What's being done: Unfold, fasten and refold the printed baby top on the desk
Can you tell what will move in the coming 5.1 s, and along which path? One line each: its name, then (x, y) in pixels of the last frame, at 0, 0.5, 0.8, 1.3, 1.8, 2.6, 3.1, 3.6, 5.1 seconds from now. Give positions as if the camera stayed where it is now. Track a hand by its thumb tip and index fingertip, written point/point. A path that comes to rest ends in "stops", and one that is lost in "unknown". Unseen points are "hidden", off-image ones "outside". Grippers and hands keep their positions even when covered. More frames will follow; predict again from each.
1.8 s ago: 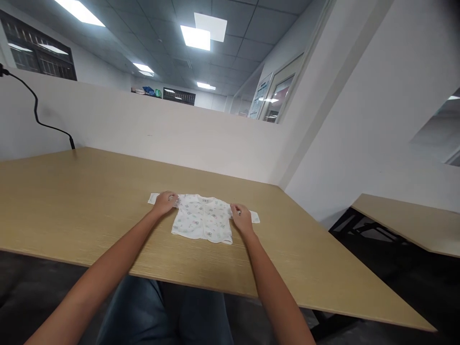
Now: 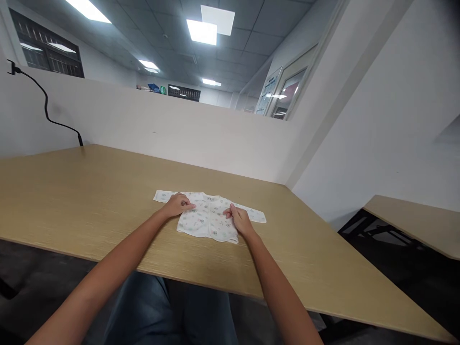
left hand: (196, 206)/(190, 210) (196, 206)/(190, 211) (197, 207)/(192, 210) (198, 210)/(191, 212) (198, 210)/(192, 212) (198, 208)/(194, 210) (193, 199)/(194, 204) (190, 197)/(193, 202) (192, 200)/(191, 207)

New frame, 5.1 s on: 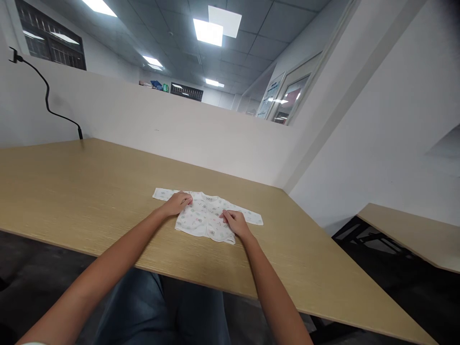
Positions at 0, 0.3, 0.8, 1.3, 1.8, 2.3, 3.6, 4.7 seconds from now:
left hand: (190, 199)/(190, 206) (191, 199)/(190, 207) (192, 200)/(191, 207) (192, 200)/(190, 207) (192, 201)/(191, 208) (195, 205)/(193, 211) (204, 216)/(202, 216) (204, 219)/(202, 219)
right hand: (224, 210)/(220, 219) (223, 211)/(220, 219) (224, 211)/(221, 219) (223, 211)/(220, 219) (223, 211)/(220, 219) (223, 211)/(220, 219) (208, 217)/(205, 215) (207, 221)/(204, 222)

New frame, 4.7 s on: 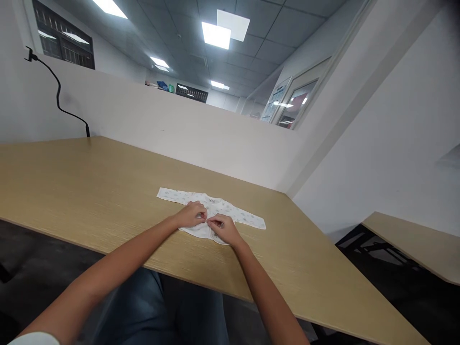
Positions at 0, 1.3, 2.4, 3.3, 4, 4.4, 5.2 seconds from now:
left hand: (206, 221)/(205, 220) (207, 223)/(204, 224) (202, 209)/(204, 205) (208, 221)/(208, 209) (208, 222)/(207, 209) (209, 219)/(208, 208) (208, 222)/(207, 211)
right hand: (209, 223)/(207, 223) (207, 226)/(208, 226) (213, 221)/(211, 217) (213, 220)/(212, 210) (212, 220)/(215, 211) (214, 215)/(215, 206) (210, 220)/(214, 211)

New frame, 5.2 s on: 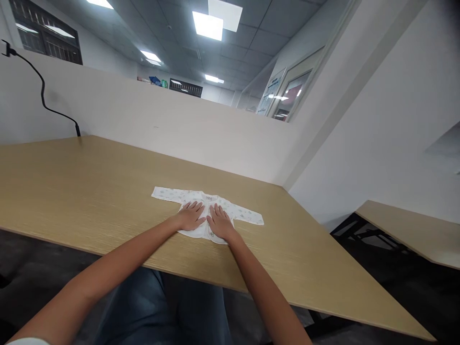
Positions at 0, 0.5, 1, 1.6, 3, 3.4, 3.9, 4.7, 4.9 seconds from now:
right hand: (208, 216)/(211, 207) (210, 211)/(212, 202) (208, 211)/(211, 203) (207, 212)/(210, 203) (232, 209)/(233, 205) (243, 209)/(243, 208) (212, 210)/(213, 203) (211, 214)/(212, 204) (214, 204)/(210, 201)

